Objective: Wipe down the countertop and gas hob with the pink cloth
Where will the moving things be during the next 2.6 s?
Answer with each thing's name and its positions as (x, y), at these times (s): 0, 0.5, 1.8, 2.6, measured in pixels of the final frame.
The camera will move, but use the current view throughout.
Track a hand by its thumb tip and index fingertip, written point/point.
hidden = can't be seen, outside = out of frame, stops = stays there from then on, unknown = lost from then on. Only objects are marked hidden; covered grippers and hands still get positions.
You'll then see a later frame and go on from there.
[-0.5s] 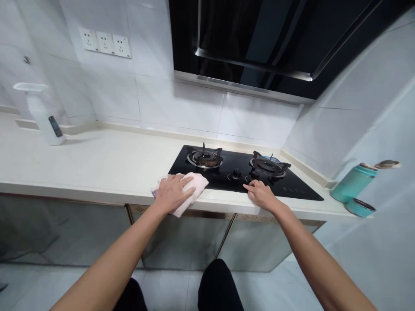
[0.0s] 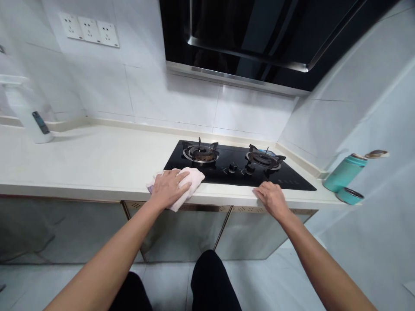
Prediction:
pink cloth: (181, 186) (190, 185) (234, 182) (250, 184)
left hand: (189, 183)/(189, 174) (200, 184)/(198, 174) (186, 179)/(186, 178) (187, 181)/(189, 179)
right hand: (256, 191)/(255, 194) (314, 236)/(314, 237) (224, 184)/(223, 177) (249, 167)/(247, 169)

